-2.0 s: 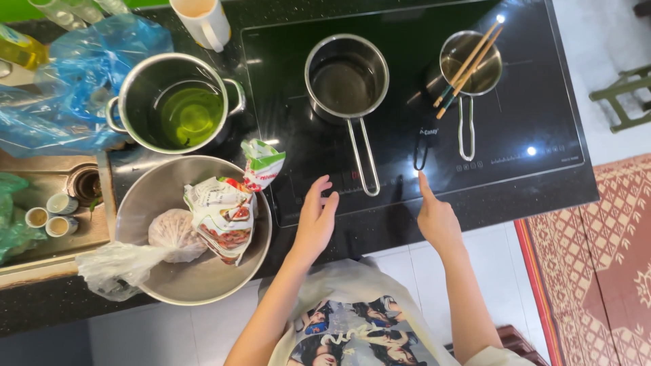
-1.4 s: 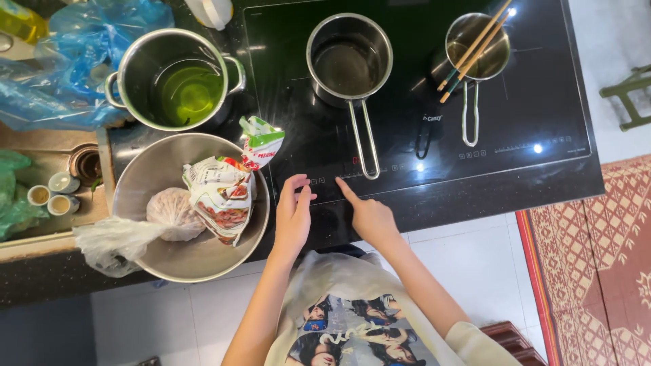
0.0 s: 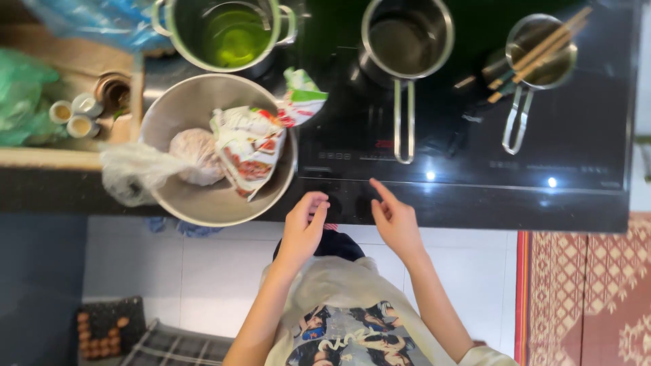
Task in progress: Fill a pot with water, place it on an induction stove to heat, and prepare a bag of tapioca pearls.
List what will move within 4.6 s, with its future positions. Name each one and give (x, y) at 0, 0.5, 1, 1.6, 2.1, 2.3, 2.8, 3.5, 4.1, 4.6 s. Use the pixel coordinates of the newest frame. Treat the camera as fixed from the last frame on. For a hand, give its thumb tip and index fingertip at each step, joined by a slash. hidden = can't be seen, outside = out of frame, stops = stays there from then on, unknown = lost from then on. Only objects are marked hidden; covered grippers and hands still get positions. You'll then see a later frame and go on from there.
pull-out utensil drawer: hidden hidden hidden hidden (243, 212) (236, 224) (232, 258) (217, 252) (224, 244) (224, 244)
left hand: (324, 205)/(326, 200) (226, 244)/(234, 242) (182, 232)/(179, 209) (204, 231)/(200, 203) (200, 243)/(193, 213) (204, 258)/(197, 232) (201, 311)/(197, 290) (188, 292)/(187, 287) (190, 260)/(190, 254) (191, 259)/(190, 253)
right hand: (375, 204)/(375, 179) (306, 229)/(301, 225) (230, 231)/(232, 207) (227, 224)/(241, 204) (221, 244)/(228, 214) (223, 260)/(226, 235) (225, 306)/(226, 289) (256, 243)/(261, 221) (259, 232)/(262, 229) (251, 244)/(249, 235)

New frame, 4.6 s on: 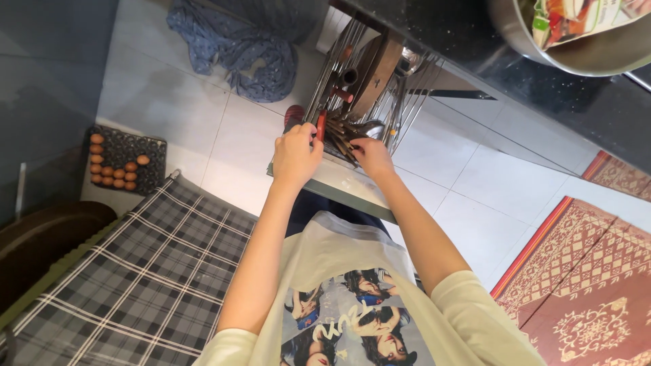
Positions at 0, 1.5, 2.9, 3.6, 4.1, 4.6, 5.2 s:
wooden chopsticks: (346, 150) (400, 148) (290, 140) (327, 145) (332, 141) (338, 145) (345, 152)
left hand: (317, 140)/(314, 132) (337, 165)/(337, 143) (277, 127)/(285, 121) (328, 129)/(332, 109) (331, 129)/(338, 119) (340, 135)/(341, 126) (349, 143)/(341, 116)
right hand: (355, 153)/(353, 141) (469, 182)/(472, 176) (341, 130)/(347, 134) (431, 165)/(423, 165) (401, 172)/(397, 168) (312, 134)/(319, 116) (321, 127)/(321, 126)

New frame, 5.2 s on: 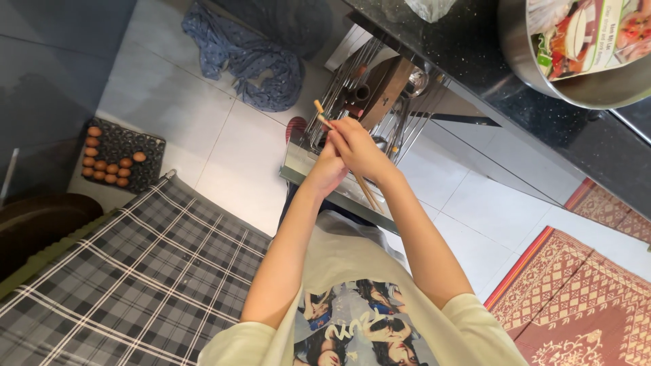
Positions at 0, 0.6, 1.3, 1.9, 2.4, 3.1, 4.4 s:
pull-out utensil drawer: (366, 137) (366, 137) (366, 137) (396, 174) (439, 143) hidden hidden
wooden chopsticks: (351, 161) (385, 106) (383, 169) (453, 203) (521, 220) (558, 153) (546, 49)
clear plastic bag of tapioca pearls: (431, 8) (431, 8) (431, 8) (431, 8) (431, 8) (431, 8) (504, 46)
left hand: (355, 152)/(349, 126) (355, 148)/(361, 135) (294, 147)/(287, 132) (319, 180)/(319, 143) (357, 127)/(370, 115) (386, 100)/(402, 91) (548, 10)/(557, 12)
right hand: (331, 134)/(331, 132) (381, 100)/(384, 96) (366, 164)/(361, 155) (434, 197)/(435, 190) (507, 205)/(503, 200) (537, 141)/(534, 134) (525, 57)/(528, 52)

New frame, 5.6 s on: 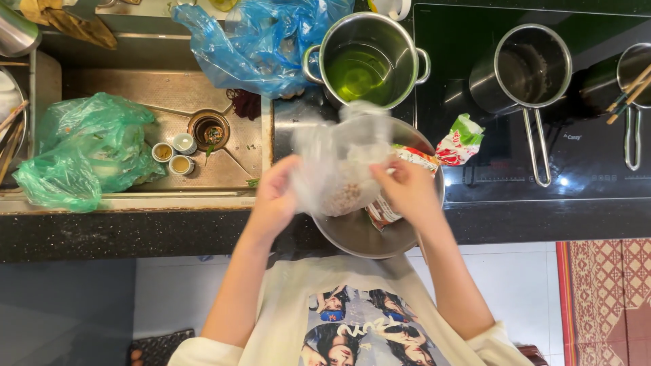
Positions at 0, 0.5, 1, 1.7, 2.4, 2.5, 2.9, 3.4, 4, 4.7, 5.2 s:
wooden chopsticks: hidden (456, 209) (396, 251) (350, 225) hidden hidden hidden hidden hidden hidden hidden
clear plastic bag of tapioca pearls: (341, 168) (343, 200) (338, 181) (441, 308) hidden hidden hidden hidden hidden hidden hidden
left hand: (316, 179)/(317, 172) (303, 195)/(302, 183) (296, 174)/(282, 113) (316, 193)/(303, 139) (281, 213)/(270, 162) (229, 191)/(211, 123) unknown
right hand: (369, 175)/(374, 176) (420, 186)/(432, 162) (381, 275)/(344, 252) (332, 238)/(322, 215) unknown

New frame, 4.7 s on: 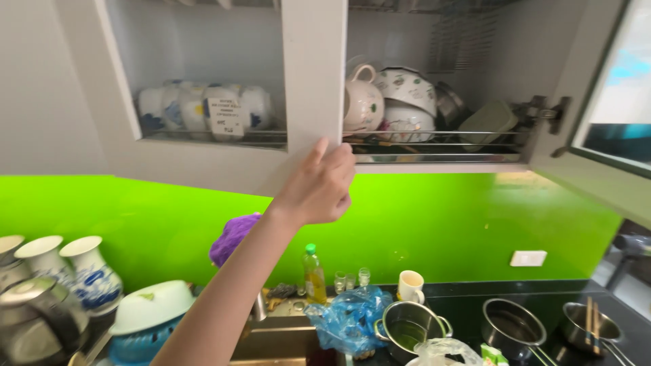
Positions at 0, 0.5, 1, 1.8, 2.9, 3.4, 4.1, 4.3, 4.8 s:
white glass-paned cabinet door: (605, 112) (605, 112) (605, 112) (605, 112) (605, 112) (605, 112) (625, 193) (481, 125) (428, 134)
white glass-paned cabinet door: (209, 86) (92, 126) outside (23, 145) (192, 133) (222, 140) stops
small white bowl with dark rim and blue flower: (256, 108) (256, 108) (256, 108) (246, 95) (466, 208) (451, 269) (412, 305) (377, 314) (333, 316)
left hand: (344, 192)/(340, 172) (224, 286)/(211, 286) outside (205, 293)/(164, 294) (331, 189)/(343, 161) (411, 242)/(416, 218) (353, 260)/(367, 254) (328, 279)/(347, 274) (294, 292)/(310, 282)

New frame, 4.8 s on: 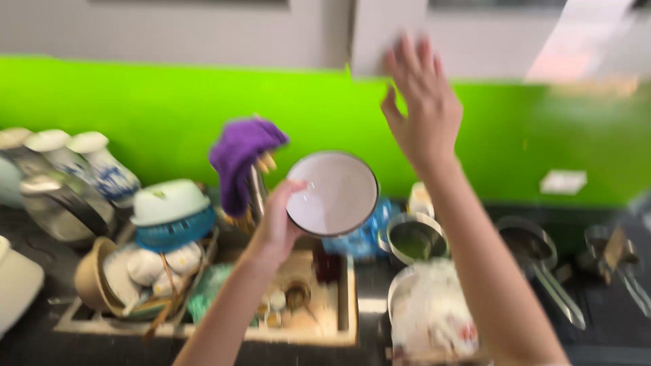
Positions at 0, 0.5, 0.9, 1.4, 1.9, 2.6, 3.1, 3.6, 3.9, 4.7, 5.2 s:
clear plastic bag of tapioca pearls: (432, 310) (432, 310) (432, 310) (378, 286) (336, 284) (359, 290) (386, 262) (386, 262) (386, 262) (375, 281) (367, 295)
large steel mixing bowl: (437, 315) (437, 315) (437, 315) (402, 296) (370, 298) (380, 299) (388, 284) stops
small white bowl with dark rim and blue flower: (332, 193) (387, 297) outside (513, 364) (490, 314) (442, 280) (440, 281) (440, 277) (439, 279) (438, 257) (438, 257)
left hand: (301, 183)/(318, 182) (362, 280)/(371, 270) (410, 300)/(409, 289) (349, 297)/(350, 292) (336, 320)/(336, 312) (326, 302)/(322, 286) (338, 269)/(333, 258) (353, 256)/(347, 251) (366, 254)/(355, 244) (352, 284)/(349, 271) (359, 307)/(352, 306)
right hand: (395, 89)/(392, 55) (412, 299)/(412, 276) outside/(491, 361) outside/(528, 357) (510, 319)/(500, 308) (458, 286)/(458, 277) (453, 285)/(455, 276) (447, 282)/(456, 269) (447, 275)/(455, 277) (392, 293)/(379, 281) (367, 305)/(348, 281)

